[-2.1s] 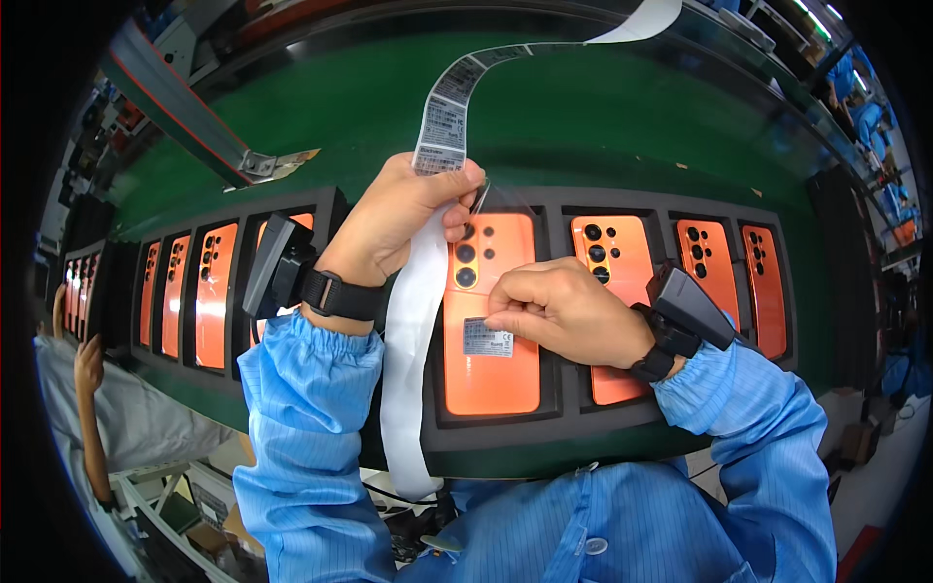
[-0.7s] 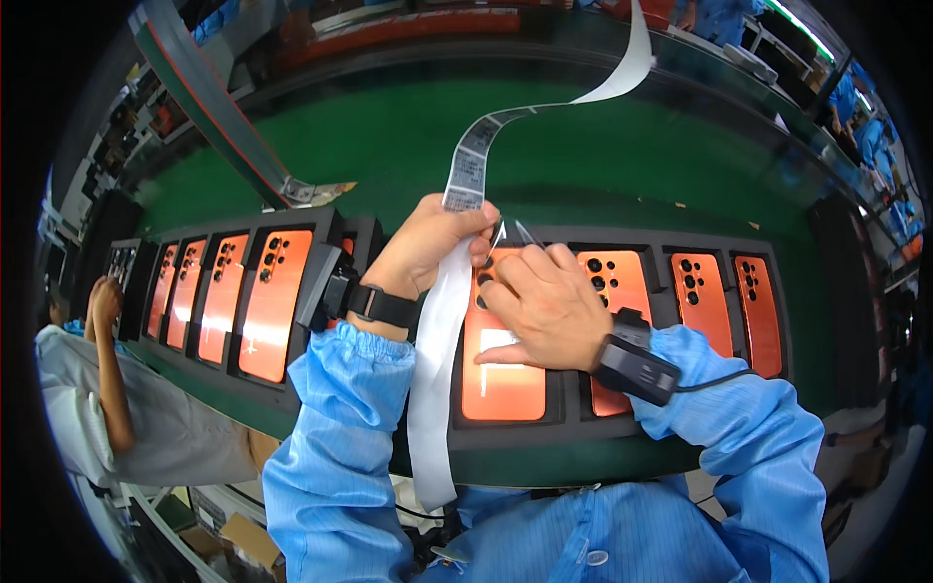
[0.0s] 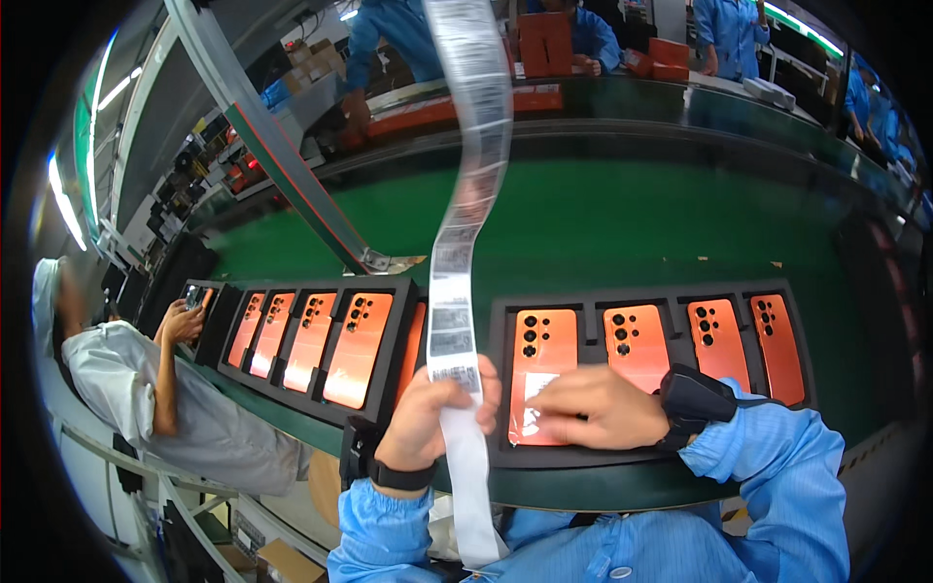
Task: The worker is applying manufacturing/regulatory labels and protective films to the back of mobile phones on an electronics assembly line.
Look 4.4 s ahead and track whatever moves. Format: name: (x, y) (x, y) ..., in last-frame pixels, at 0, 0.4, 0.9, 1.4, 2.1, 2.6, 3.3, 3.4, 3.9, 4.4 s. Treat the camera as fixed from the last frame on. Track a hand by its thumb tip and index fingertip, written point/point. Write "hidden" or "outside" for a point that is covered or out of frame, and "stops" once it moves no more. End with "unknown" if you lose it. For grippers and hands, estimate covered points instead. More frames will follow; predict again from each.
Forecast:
long white strip of labels: (453, 277) (463, 269) (459, 243) (561, 255) (489, 209) (508, 267) (701, 296) (623, 265) (564, 253) (567, 254)
small printed label: hidden (502, 387) (522, 393) (708, 332) (732, 311) (716, 306) (698, 350) (695, 357) (634, 390) (634, 392)
left hand: (465, 395)/(488, 366) (531, 424)/(548, 383) (517, 366)/(546, 350) (588, 394)/(592, 379) (603, 442)/(604, 423) (608, 426)/(606, 423) (614, 350)/(624, 344) (618, 311)/(617, 315) (599, 277)/(599, 283) (602, 276)/(600, 284)
right hand: (551, 435)/(526, 407) (539, 420)/(527, 389) (558, 418)/(545, 409) (719, 340)/(727, 307) (737, 315)/(737, 308) (727, 311)/(723, 307) (707, 339)/(701, 341) (703, 349)/(697, 350) (638, 383)/(643, 378) (637, 384)/(640, 380)

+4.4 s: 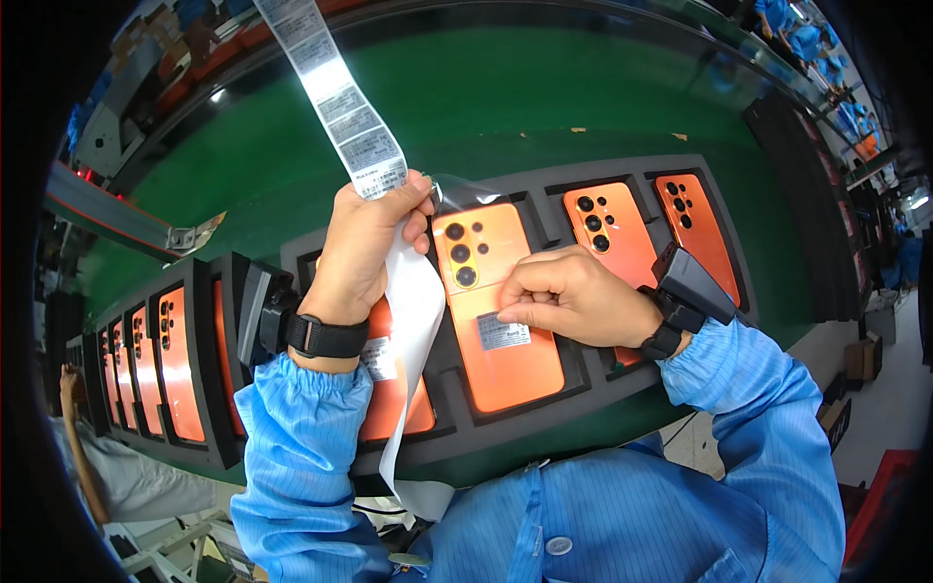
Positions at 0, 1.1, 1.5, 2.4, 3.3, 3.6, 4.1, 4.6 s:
long white strip of labels: (367, 153) (368, 150) (364, 181) (415, 201) (497, 114) (422, 189) (410, 328) (608, 118)
small printed label: hidden hidden hidden (471, 388) (730, 248) (744, 218) (692, 219) (660, 291)
left hand: (424, 172)/(426, 184) (427, 178)/(429, 185) (361, 225)/(404, 241) (447, 339)/(489, 300) (583, 295)/(574, 247) (596, 361)/(605, 351) (596, 377)/(611, 353) (571, 190)/(575, 193)
right hand: (508, 316)/(512, 308) (500, 339)/(469, 259) (487, 286)/(478, 150) (491, 377)/(479, 354) (739, 254)/(751, 219) (756, 224)/(762, 192) (715, 215)/(709, 202) (669, 278)/(661, 274)

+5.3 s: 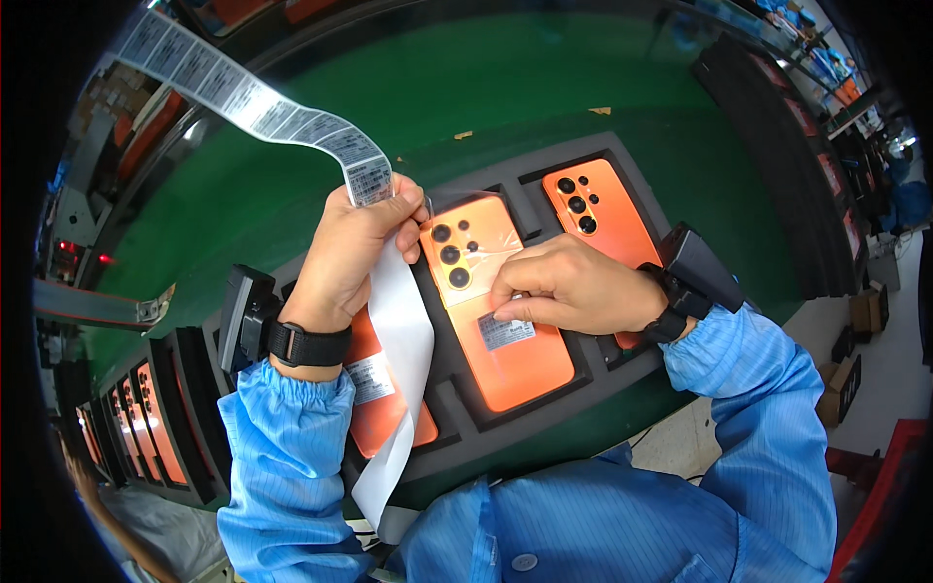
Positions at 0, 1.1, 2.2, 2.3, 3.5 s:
long white strip of labels: (362, 163) (361, 163) (229, 239) (231, 216) (358, 90)
small printed label: (506, 329) (501, 325) hidden hidden (543, 332)
small printed label: hidden hidden (411, 387) (407, 387) (678, 231)
left hand: (416, 187)/(420, 199) (420, 190)/(424, 202) (422, 389)/(459, 336) (407, 365)/(456, 323) (475, 162)/(463, 120)
right hand: (505, 315)/(517, 303) (506, 332)/(492, 283) (443, 392)/(419, 367) (450, 390)/(424, 370) (704, 229)/(726, 191)

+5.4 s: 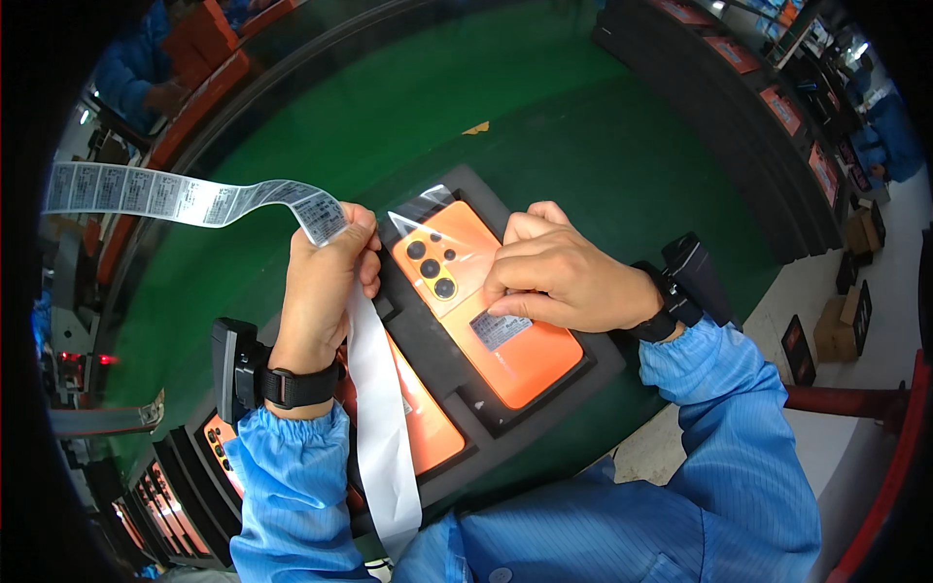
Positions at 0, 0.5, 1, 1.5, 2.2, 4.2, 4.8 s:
long white strip of labels: (313, 208) (315, 211) (318, 212) (318, 203) (214, 328) (126, 468) (116, 466)
small printed label: (500, 326) (500, 328) (496, 331) (485, 326) (463, 380) stops
black foam tray of orange phones: (163, 510) (163, 510) (163, 510) (163, 510) (163, 510) (182, 515) (178, 534)
black foam tray of orange phones: (205, 489) (205, 489) (205, 489) (205, 489) (205, 489) (230, 508) (229, 496)
left hand: (367, 210)/(371, 225) (370, 210)/(370, 225) (370, 211)/(373, 226) (372, 211)/(374, 219) (450, 484)/(469, 447) (217, 557)/(212, 558) (215, 582)/(211, 582)
right hand: (498, 311)/(507, 304) (495, 312)/(505, 305) (495, 315)/(505, 305) (492, 289)/(469, 238) unknown

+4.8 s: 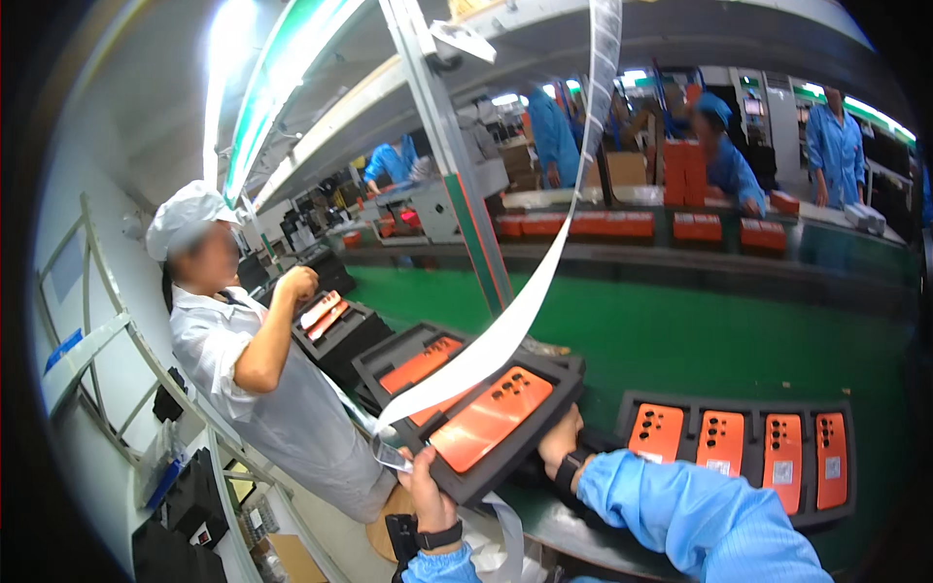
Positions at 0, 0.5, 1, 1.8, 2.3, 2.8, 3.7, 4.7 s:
long white strip of labels: (518, 321) (468, 342) (498, 350) (630, 364) (710, 393) (653, 345) (593, 391) (561, 383)
small printed label: hidden hidden hidden hidden hidden hidden (594, 494) (671, 446)
black foam tray of orange phones: (464, 401) (441, 404) (477, 406) stops
black foam tray of orange phones: (525, 445) (639, 402) (749, 480) (742, 465) (725, 478) (734, 467) (738, 453) (738, 453)
left hand: (430, 450)/(415, 444) (405, 448)/(397, 433) (475, 445)/(456, 438) (601, 485)/(584, 478) (591, 487)/(582, 480) (581, 482)/(594, 488) (597, 515)/(616, 487) (572, 436)/(589, 413)
right hand: (533, 414)/(564, 397) (800, 397)/(780, 350) unknown

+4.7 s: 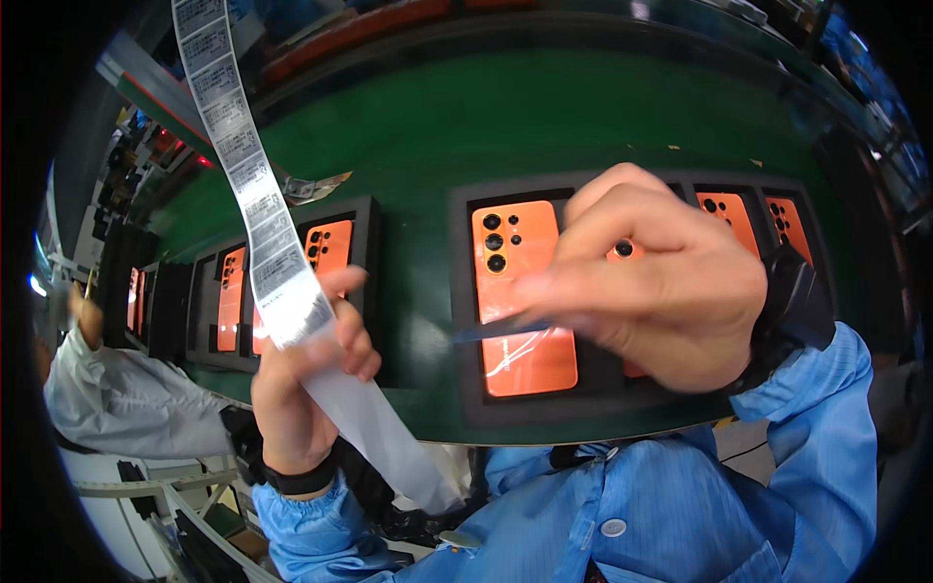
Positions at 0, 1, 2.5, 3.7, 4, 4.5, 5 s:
long white strip of labels: (277, 262) (505, 214) (442, 143) (450, 146) (448, 144) (444, 144) (387, 201)
small printed label: (496, 329) (702, 120) (530, 317) (529, 314) stops
left hand: (328, 344)/(358, 277) (490, 390)/(492, 382) (489, 167)/(490, 172) (493, 172)/(494, 181) (494, 171)/(493, 180) (482, 170)/(486, 177) (393, 350)/(426, 308)
right hand: (561, 338)/(528, 294) (726, 129)/(709, 112) (542, 306)/(547, 294) (537, 303)/(546, 292) (536, 314)/(546, 298) (509, 298)/(470, 240) (558, 391)/(507, 341)

